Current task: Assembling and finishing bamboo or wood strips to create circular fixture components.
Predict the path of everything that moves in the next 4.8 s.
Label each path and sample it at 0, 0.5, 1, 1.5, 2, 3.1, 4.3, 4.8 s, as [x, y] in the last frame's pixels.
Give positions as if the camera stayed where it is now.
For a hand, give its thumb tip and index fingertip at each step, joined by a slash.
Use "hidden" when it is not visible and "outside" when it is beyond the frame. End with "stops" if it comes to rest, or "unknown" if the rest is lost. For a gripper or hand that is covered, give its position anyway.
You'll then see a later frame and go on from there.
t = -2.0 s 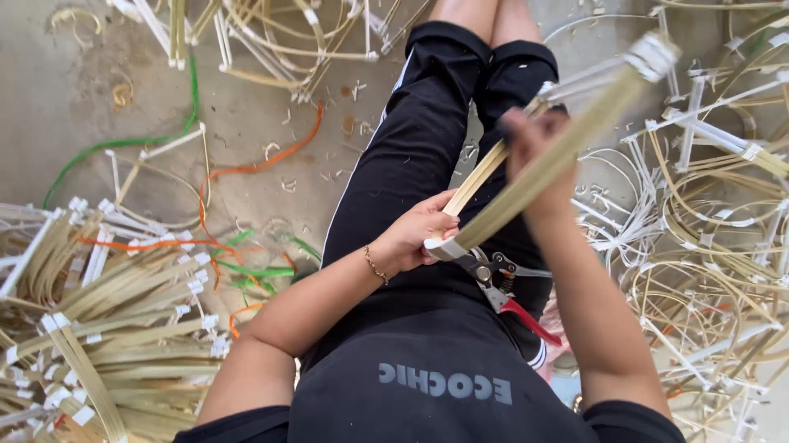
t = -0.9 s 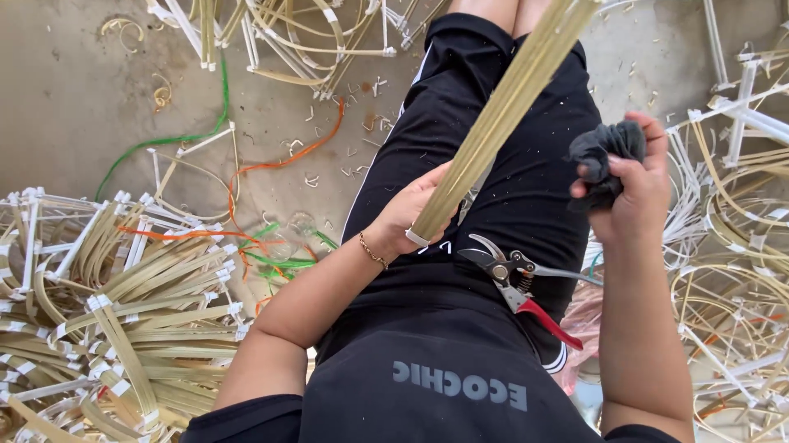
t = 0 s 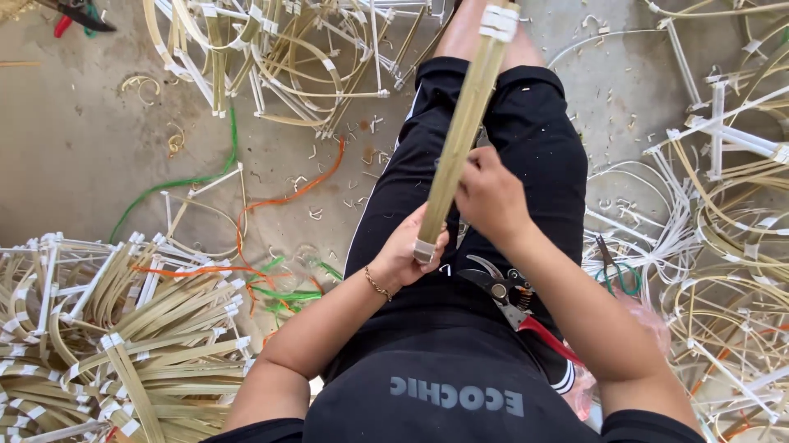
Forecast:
U-shaped bamboo frame with white crossbar: [466, 129] [517, 171] [479, 150] [538, 125] [555, 131] [551, 166] [528, 192] [531, 183]
dark gray cloth: [466, 170] [513, 129] [474, 203] [520, 186] [522, 200] [541, 144] [501, 173] [486, 183]
left hand: [445, 221]/[455, 207] [457, 233]/[469, 205] [446, 219]/[457, 197] [433, 210]/[423, 155] [460, 219]/[476, 178] [454, 240]/[475, 212] [468, 224]/[484, 198] [465, 219]/[479, 199]
right hand: [459, 164]/[460, 148] [502, 122]/[505, 132] [471, 175]/[478, 186] [518, 171]/[506, 163] [520, 175]/[526, 170] [532, 140]/[533, 150] [486, 164]/[498, 160] [477, 171]/[497, 144]

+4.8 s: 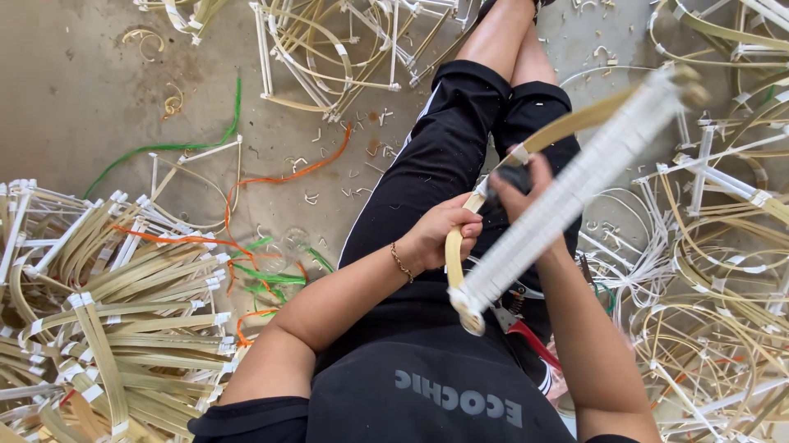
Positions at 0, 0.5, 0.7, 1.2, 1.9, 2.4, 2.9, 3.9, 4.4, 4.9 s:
U-shaped bamboo frame with white crossbar: [549, 191] [503, 220] [533, 239] [471, 224] [550, 111] [519, 204] [479, 221] [457, 289] [460, 286] [464, 285]
dark gray cloth: [512, 182] [517, 175] [513, 190] [559, 191] [572, 284] [579, 331] stops
left hand: [479, 217]/[494, 200] [480, 216]/[497, 198] [479, 216]/[497, 189] [477, 203]/[493, 185] [477, 170]/[465, 163] [463, 158]/[451, 102] [435, 130]/[440, 129] [518, 206]/[535, 204] [525, 204]/[540, 199] [523, 203]/[540, 196]
right hand: [499, 171]/[522, 148] [509, 174]/[523, 150] [493, 182]/[513, 149] [543, 192]/[570, 156] [574, 200]/[589, 167] [578, 216]/[576, 214] [517, 279]/[517, 249] [525, 192]/[557, 157] [533, 193]/[585, 157] [545, 195]/[575, 172]

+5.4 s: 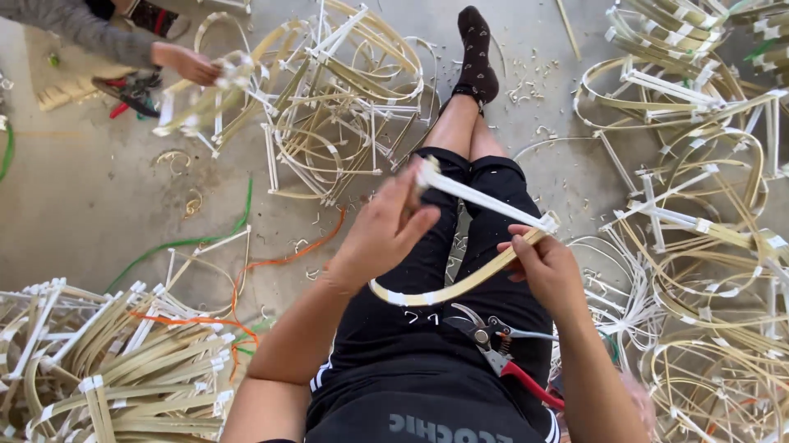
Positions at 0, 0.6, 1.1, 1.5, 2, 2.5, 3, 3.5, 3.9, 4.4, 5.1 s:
U-shaped bamboo frame with white crossbar: [462, 240] [418, 318] [386, 241] [382, 192] hidden hidden hidden hidden hidden hidden hidden
U-shaped bamboo frame with white crossbar: hidden hidden hidden hidden [677, 254] [677, 254] [677, 254] [677, 254] [690, 218] [584, 189] [511, 200]
left hand: [415, 192]/[397, 151] [441, 265]/[457, 256] [402, 232]/[419, 235] [346, 188]/[356, 188] [452, 263]/[459, 249] [440, 265]/[458, 251] [452, 266]/[466, 261] [444, 264]/[435, 262] [435, 264]/[445, 254] [451, 254]/[463, 236] [468, 233]/[472, 237]
right hand: [514, 237]/[507, 232] [455, 251]/[445, 241] [456, 250]/[447, 235] [508, 245]/[484, 259] [478, 263]/[482, 265] [451, 279]/[451, 265] [465, 297]/[466, 270] [622, 282]/[655, 263] [634, 256]/[642, 263] [639, 261]/[605, 290] [502, 330]/[497, 338]

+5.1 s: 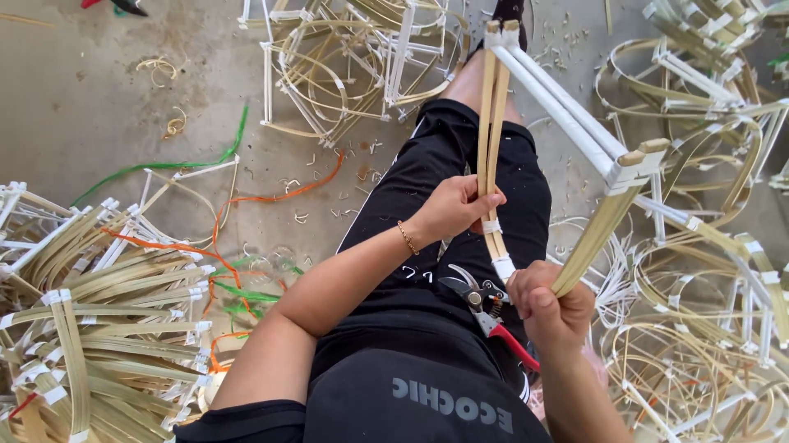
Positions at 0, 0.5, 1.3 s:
U-shaped bamboo frame with white crossbar: [561, 166] [475, 184] [427, 192]
left hand: [499, 198]/[501, 203] [476, 203]/[474, 206] [461, 215]/[463, 229]
right hand: [540, 297]/[527, 304] [469, 292]/[471, 299] [455, 271]/[452, 288]

